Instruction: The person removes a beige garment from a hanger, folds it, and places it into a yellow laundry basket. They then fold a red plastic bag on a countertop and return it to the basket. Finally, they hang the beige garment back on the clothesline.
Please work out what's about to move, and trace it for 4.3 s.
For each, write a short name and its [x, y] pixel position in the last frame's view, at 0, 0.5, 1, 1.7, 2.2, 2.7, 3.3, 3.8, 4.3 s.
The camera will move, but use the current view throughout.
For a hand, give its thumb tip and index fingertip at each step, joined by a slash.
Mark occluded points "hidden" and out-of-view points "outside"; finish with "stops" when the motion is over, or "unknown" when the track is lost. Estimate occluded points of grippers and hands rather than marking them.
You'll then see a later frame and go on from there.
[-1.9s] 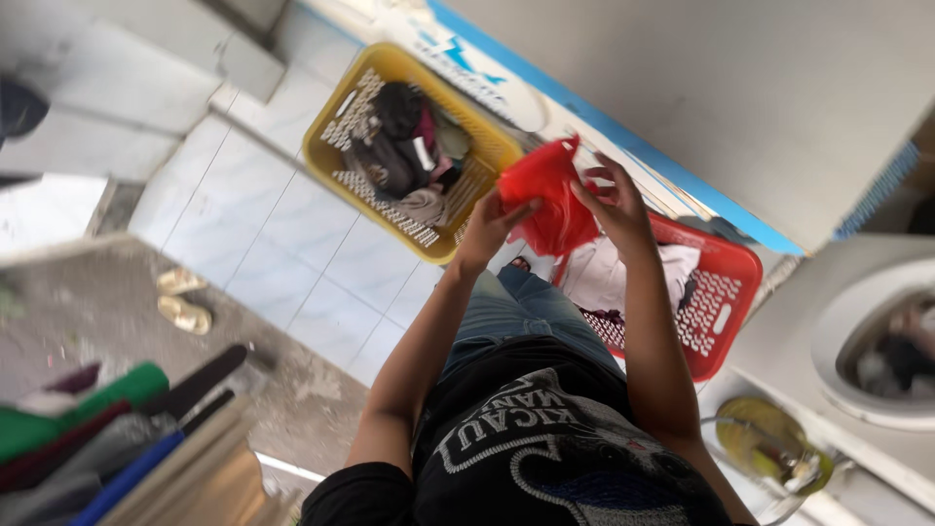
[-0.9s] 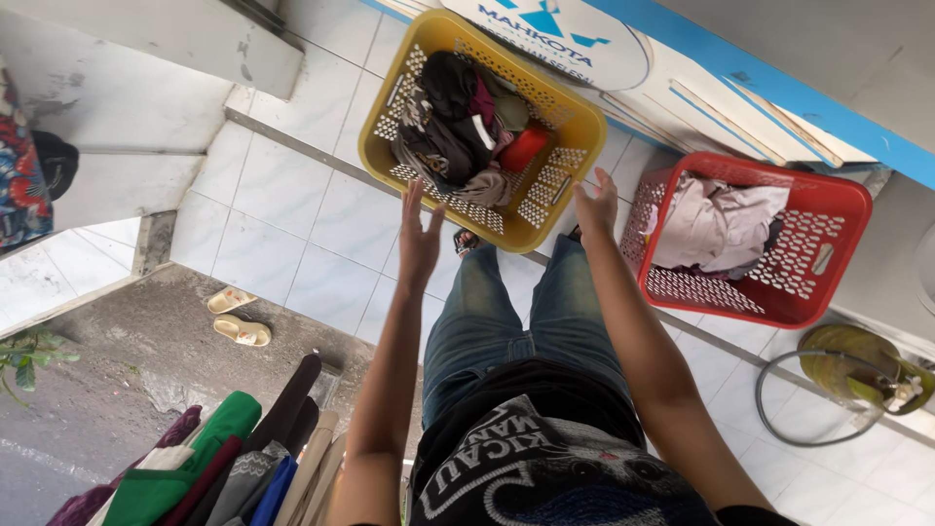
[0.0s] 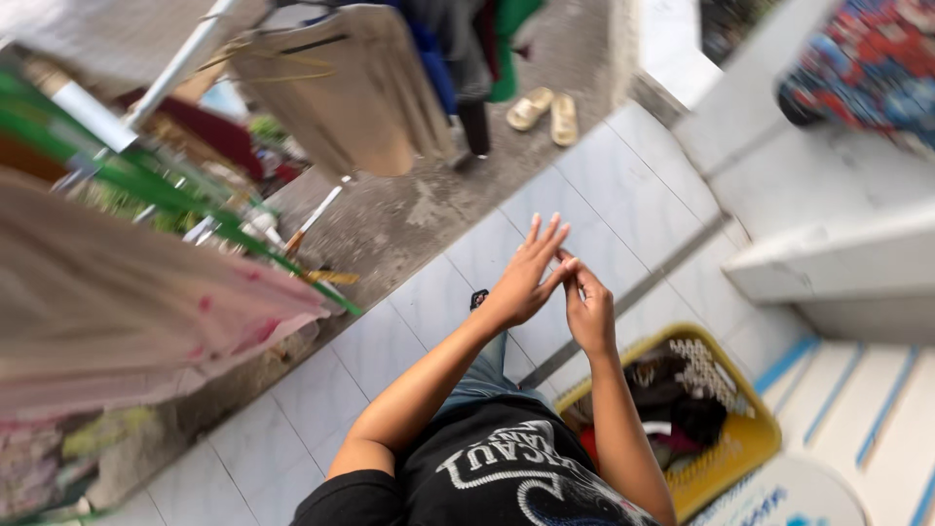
beige zip jacket on a black hanger: [351, 91] [351, 91] [351, 91] [368, 127] [389, 127] [396, 129] stops
left hand: [571, 273]/[565, 230] [395, 157]/[371, 139] [393, 101]/[374, 100] [349, 130]/[326, 138] [361, 155]/[357, 166] [429, 189]/[420, 196] [457, 217]/[462, 222] [476, 239]/[467, 242] [458, 249]/[470, 244]
right hand: [569, 270]/[565, 249] [421, 141]/[416, 116] [395, 61]/[380, 45] [393, 105]/[401, 95] [431, 97]/[431, 99] [442, 140]/[447, 135] [491, 179]/[495, 179] [518, 183]/[532, 187] [522, 180]/[524, 174]

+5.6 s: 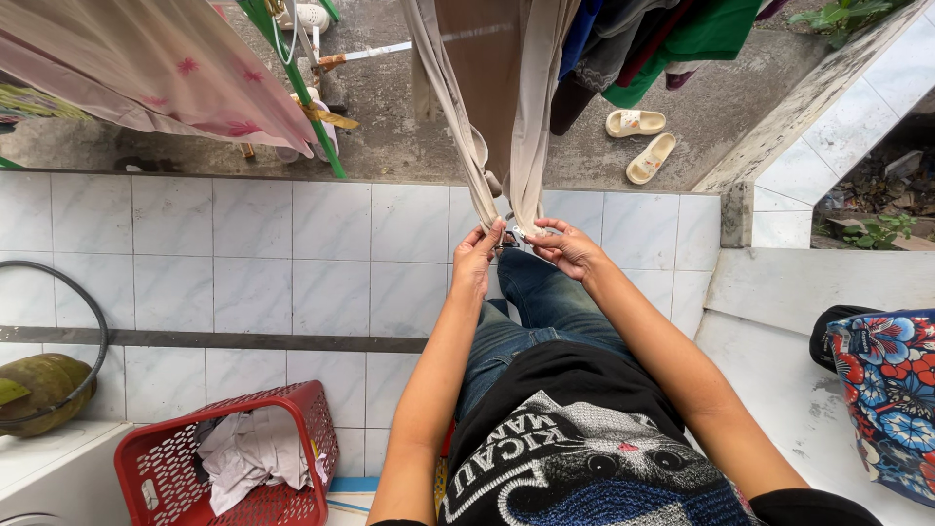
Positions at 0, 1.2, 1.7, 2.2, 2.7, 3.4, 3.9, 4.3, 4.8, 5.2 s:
left hand: [499, 224]/[501, 223] [522, 227]/[518, 226] [515, 220]/[514, 217] [507, 222]/[507, 218] [495, 220]/[499, 216] [494, 207]/[497, 205] [500, 212]/[505, 209] [497, 214]/[502, 209] stops
right hand: [535, 236]/[536, 223] [532, 216]/[528, 215] [524, 206]/[518, 203] [517, 202]/[510, 200] [523, 225]/[518, 214] [514, 216]/[514, 202] [515, 213]/[517, 201] [514, 213]/[515, 204] [512, 209]/[513, 205] [514, 211]/[520, 189]

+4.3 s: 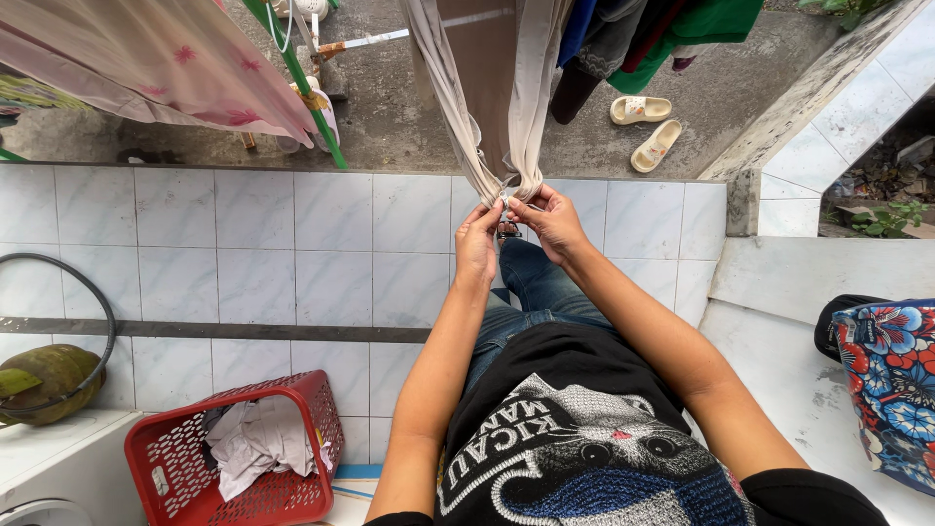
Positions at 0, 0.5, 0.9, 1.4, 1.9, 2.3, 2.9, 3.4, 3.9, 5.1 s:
beige zip jacket on a black hanger: [484, 76] [484, 75] [483, 77] [483, 79] [479, 80] [484, 83] [491, 51] outside outside outside
left hand: [497, 203]/[502, 197] [499, 204]/[504, 201] [494, 206]/[504, 203] [489, 212]/[495, 206] [472, 196]/[481, 202] [478, 206]/[484, 215] [446, 226]/[428, 221] [454, 160]/[455, 150] [484, 38]/[473, 33] outside
right hand: [515, 202]/[516, 193] [512, 197]/[514, 193] [515, 200]/[521, 177] [494, 201]/[500, 198] [482, 199]/[487, 200] [496, 177]/[505, 180] [492, 138]/[503, 140] [497, 34]/[506, 36] outside outside

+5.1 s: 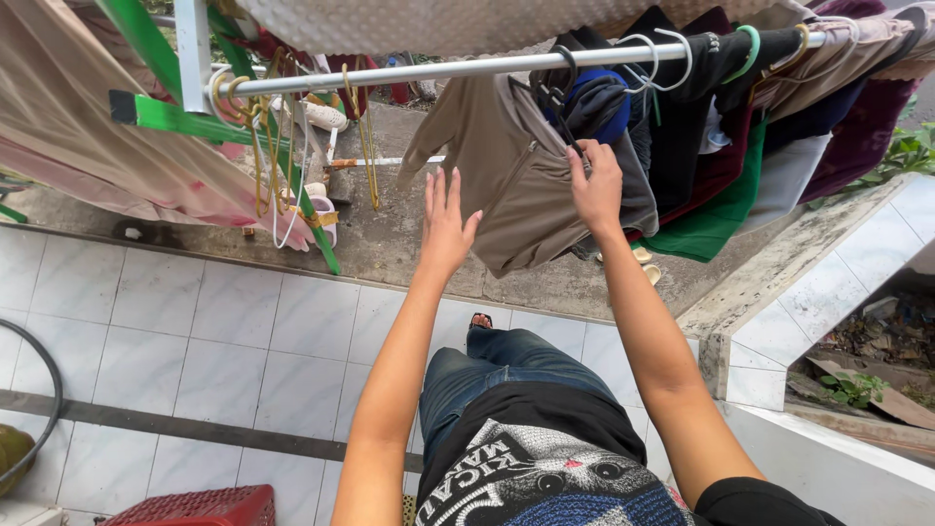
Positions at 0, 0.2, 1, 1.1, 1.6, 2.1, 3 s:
beige zip jacket on a black hanger: [511, 175] [528, 172] [499, 165] [491, 165] [499, 138] stops
yellow wire hanger: [362, 143] [362, 143] [362, 143] [362, 143] [362, 143] [351, 98] [353, 38]
left hand: [479, 216]/[454, 172] [499, 219]/[476, 171] [492, 240]/[468, 192] [485, 242]/[461, 194] [442, 239]/[404, 190] [393, 151]/[342, 109] [403, 146]/[302, 62]
right hand: [568, 150]/[575, 147] [564, 154]/[568, 147] [535, 165]/[542, 145] [530, 173]/[548, 138] [460, 234]/[487, 182] [529, 141]/[549, 101] [428, 157]/[449, 101]

